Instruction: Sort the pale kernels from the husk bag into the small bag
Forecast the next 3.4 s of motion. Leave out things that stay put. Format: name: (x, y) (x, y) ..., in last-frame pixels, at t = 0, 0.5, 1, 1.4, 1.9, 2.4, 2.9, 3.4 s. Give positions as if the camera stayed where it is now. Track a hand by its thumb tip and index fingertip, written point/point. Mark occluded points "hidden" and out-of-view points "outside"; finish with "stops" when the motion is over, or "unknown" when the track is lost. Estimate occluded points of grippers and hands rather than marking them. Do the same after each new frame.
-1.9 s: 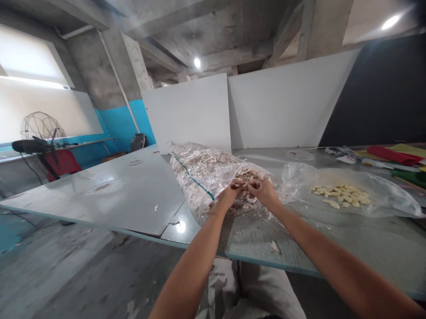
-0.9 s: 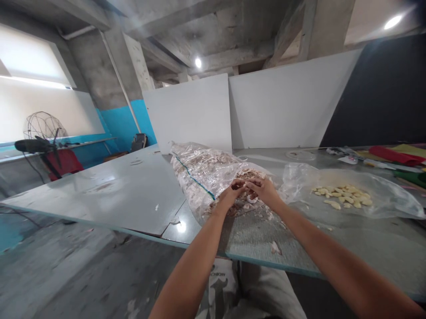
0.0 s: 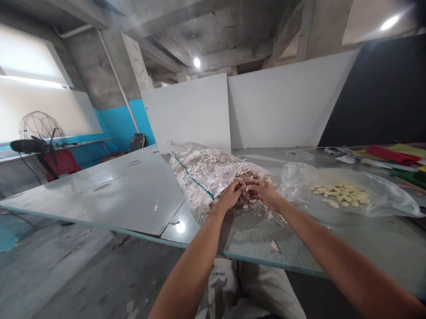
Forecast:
left hand: (246, 186)/(245, 188) (237, 180)/(239, 181) unknown

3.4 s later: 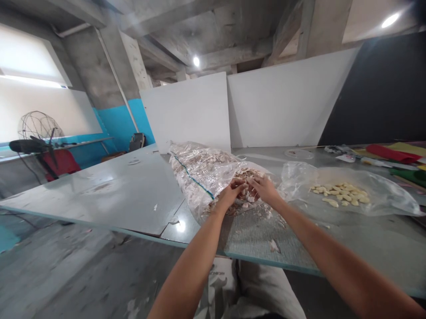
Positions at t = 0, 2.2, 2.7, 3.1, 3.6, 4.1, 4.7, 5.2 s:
left hand: (246, 185)/(245, 183) (236, 188)/(238, 183) (240, 185)/(241, 181) (243, 182)/(245, 183) (245, 184)/(244, 183) (244, 184)/(244, 183) (245, 184)/(242, 185) (239, 180)/(242, 180)
right hand: (249, 181)/(248, 188) (248, 189)/(245, 187) (243, 184)/(244, 182) (244, 183)/(241, 182) (246, 182)/(247, 187) stops

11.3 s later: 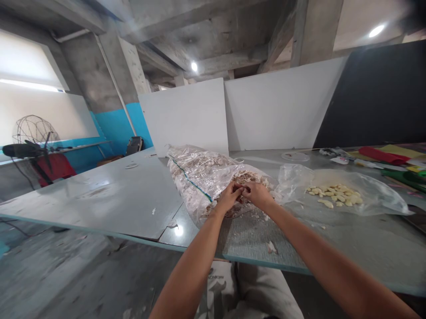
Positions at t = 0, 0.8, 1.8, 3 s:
right hand: (245, 191)/(244, 193) (246, 185)/(242, 182) (245, 186)/(244, 190) (246, 187)/(246, 189)

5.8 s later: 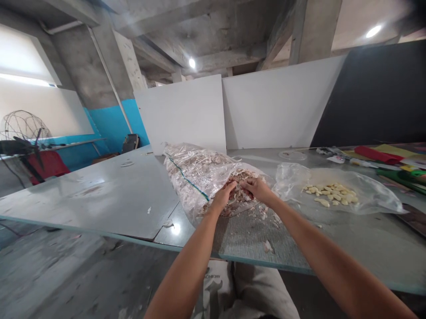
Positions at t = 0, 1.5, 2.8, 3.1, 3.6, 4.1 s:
right hand: (240, 182)/(246, 191) (244, 179)/(245, 188) (240, 185)/(238, 185) (243, 181)/(241, 185) (239, 185)/(238, 187) (241, 184)/(237, 184)

